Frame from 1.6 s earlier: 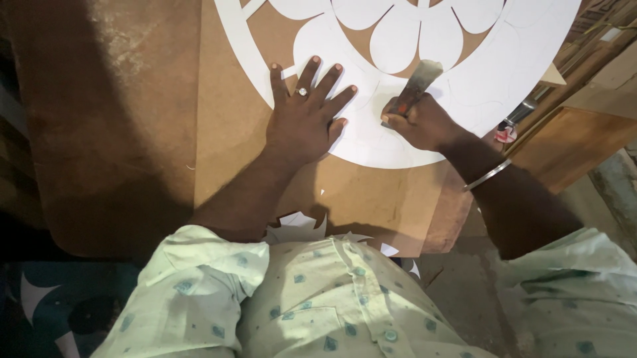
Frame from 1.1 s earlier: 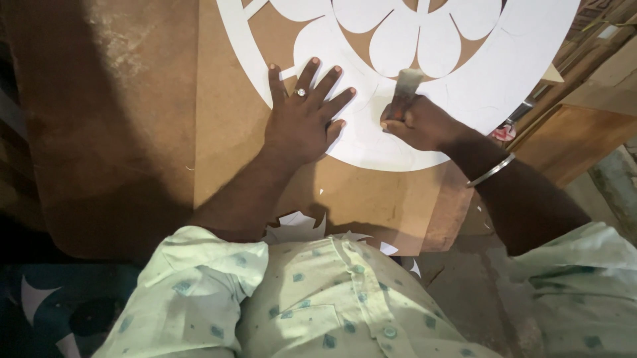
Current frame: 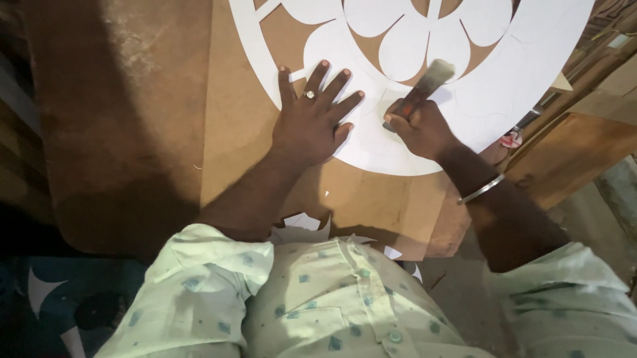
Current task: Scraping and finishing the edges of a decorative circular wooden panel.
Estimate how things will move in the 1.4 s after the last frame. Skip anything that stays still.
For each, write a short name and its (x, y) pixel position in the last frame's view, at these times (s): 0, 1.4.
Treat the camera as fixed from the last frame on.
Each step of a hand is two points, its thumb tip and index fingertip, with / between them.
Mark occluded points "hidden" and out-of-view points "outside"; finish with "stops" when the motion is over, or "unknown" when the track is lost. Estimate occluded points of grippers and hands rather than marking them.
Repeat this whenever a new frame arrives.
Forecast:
white circular floral cutout panel: (424, 40) (432, 11)
long flat metal cutting blade with red mark: (418, 94) (393, 157)
left hand: (350, 128)/(359, 93) (314, 167)/(331, 104)
right hand: (390, 115)/(393, 120) (385, 141)/(380, 114)

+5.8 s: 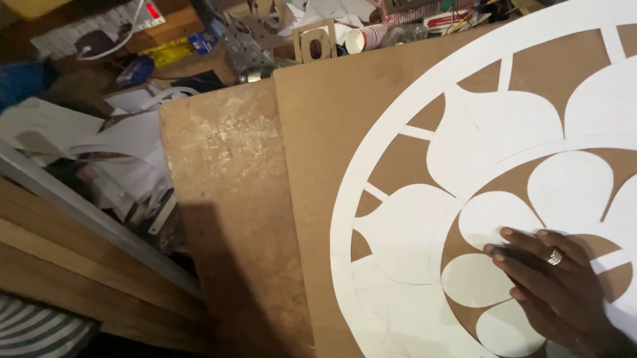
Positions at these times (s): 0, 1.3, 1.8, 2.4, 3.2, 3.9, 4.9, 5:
white circular floral cutout panel: (587, 266) (632, 294) (626, 297) (619, 288) (636, 292) (592, 230) (546, 217) (546, 217)
long flat metal cutting blade with red mark: hidden outside outside outside (574, 343) (591, 173) (545, 113) (544, 111)
right hand: (508, 280)/(498, 255) (523, 314)/(507, 287) (525, 315)/(512, 298) (519, 304)/(510, 282) (519, 279)/(508, 244) (515, 161)/(506, 147) (476, 110)/(466, 120) (475, 110)/(466, 120)

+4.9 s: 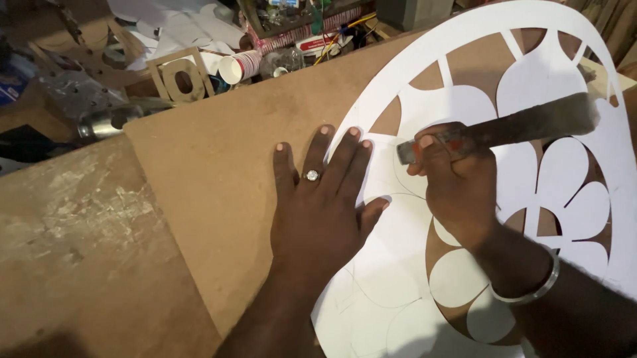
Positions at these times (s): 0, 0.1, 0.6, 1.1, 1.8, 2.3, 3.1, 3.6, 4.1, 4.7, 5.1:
long flat metal cutting blade with red mark: (500, 132) (499, 131) (497, 129) (495, 127) (493, 121) (491, 119) (490, 120) (489, 122) (487, 123) (483, 128) (481, 130)
right hand: (427, 139)/(416, 150) (426, 139)/(416, 150) (425, 137)/(416, 147) (424, 137)/(414, 148) (418, 136)/(411, 148) (419, 136)/(412, 146) (417, 140)/(410, 150) (415, 141)/(410, 152) (413, 144)/(408, 154) (409, 149)/(406, 162) (407, 155)/(405, 167)

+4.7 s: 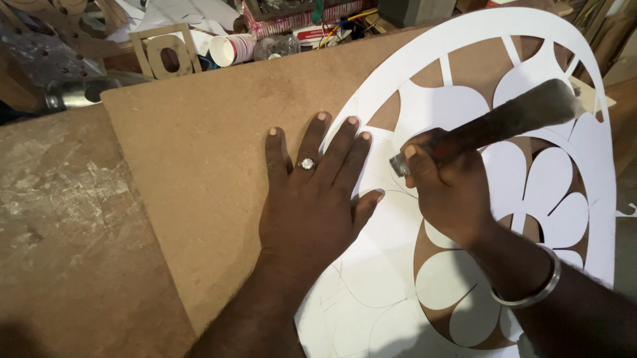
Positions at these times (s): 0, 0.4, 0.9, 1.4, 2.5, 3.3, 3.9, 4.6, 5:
long flat metal cutting blade with red mark: (485, 129) (483, 131) (480, 136) (479, 140) (478, 156) (478, 161) (470, 158) (513, 192) (509, 189)
right hand: (411, 147)/(406, 160) (408, 152)/(405, 165) (406, 162)/(407, 174) (407, 172)/(409, 172) (418, 190)/(414, 186) (426, 193)/(417, 186) (425, 195)/(420, 187) (438, 194)/(432, 197) (438, 190)/(432, 194)

